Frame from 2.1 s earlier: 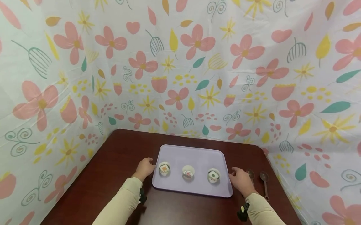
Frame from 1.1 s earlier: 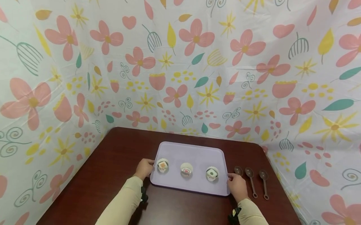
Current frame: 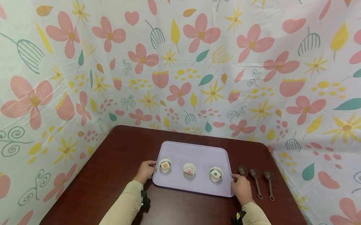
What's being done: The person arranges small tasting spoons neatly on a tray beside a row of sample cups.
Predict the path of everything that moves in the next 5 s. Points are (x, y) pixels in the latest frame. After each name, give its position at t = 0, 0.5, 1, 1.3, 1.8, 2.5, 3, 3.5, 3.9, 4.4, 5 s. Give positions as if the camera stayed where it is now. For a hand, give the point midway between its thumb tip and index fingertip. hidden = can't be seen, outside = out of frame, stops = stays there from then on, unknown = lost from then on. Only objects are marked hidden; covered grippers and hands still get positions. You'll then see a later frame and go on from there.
brown plastic tasting spoon: (245, 175) (245, 175) (245, 175) (245, 177) (244, 178) (243, 177) (238, 174) (233, 169) (227, 167) (220, 164) (211, 164)
right hand: (239, 179) (239, 179) (251, 177) (253, 179) (252, 181) (250, 179) (246, 176) (241, 172) (235, 168) (229, 165) (219, 164)

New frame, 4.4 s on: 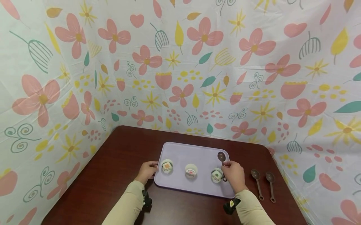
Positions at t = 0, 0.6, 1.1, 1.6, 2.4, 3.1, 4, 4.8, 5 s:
brown plastic tasting spoon: (223, 164) (214, 163) (208, 162) (202, 162) (190, 162) (184, 164) (178, 166) stops
right hand: (230, 166) (221, 165) (215, 164) (208, 164) (196, 165) (190, 166) (184, 169) (183, 172) (183, 172)

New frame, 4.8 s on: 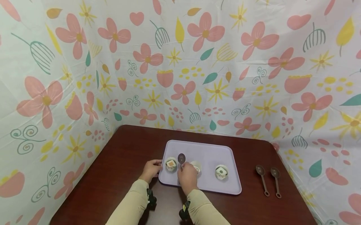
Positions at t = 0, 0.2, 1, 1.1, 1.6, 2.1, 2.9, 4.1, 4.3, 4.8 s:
right hand: (187, 169) (187, 170) (187, 170) (187, 170) (187, 170) (186, 172) (190, 167) (242, 160) (250, 163) (267, 173)

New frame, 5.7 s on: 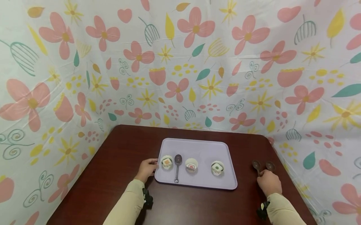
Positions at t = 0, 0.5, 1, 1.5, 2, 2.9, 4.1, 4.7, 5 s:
brown plastic tasting spoon: (258, 171) (258, 170) (256, 169) (249, 166) (244, 164) (230, 162) (213, 160) (207, 163) (205, 164)
right hand: (266, 178) (265, 176) (263, 174) (257, 170) (251, 169) (235, 166) (219, 165) (213, 168) (212, 169)

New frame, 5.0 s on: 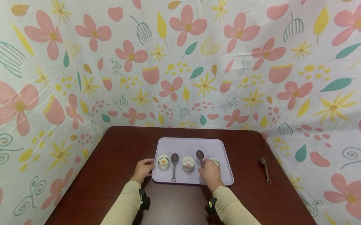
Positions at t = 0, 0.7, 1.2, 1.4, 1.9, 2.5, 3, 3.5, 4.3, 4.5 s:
right hand: (208, 166) (207, 168) (207, 170) (206, 170) (207, 170) (206, 171) (205, 171) (209, 166) (231, 157) (237, 156)

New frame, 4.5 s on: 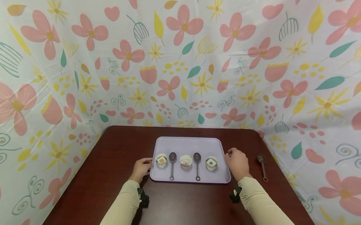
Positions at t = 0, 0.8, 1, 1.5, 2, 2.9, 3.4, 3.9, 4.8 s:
brown plastic tasting spoon: (263, 167) (263, 164) (263, 164) (262, 162) (263, 164) (261, 163) (251, 161) (242, 160) (227, 159)
right hand: (234, 154) (258, 155) (262, 158) (269, 167) (269, 171) (267, 168) (259, 166) (249, 165) (235, 165)

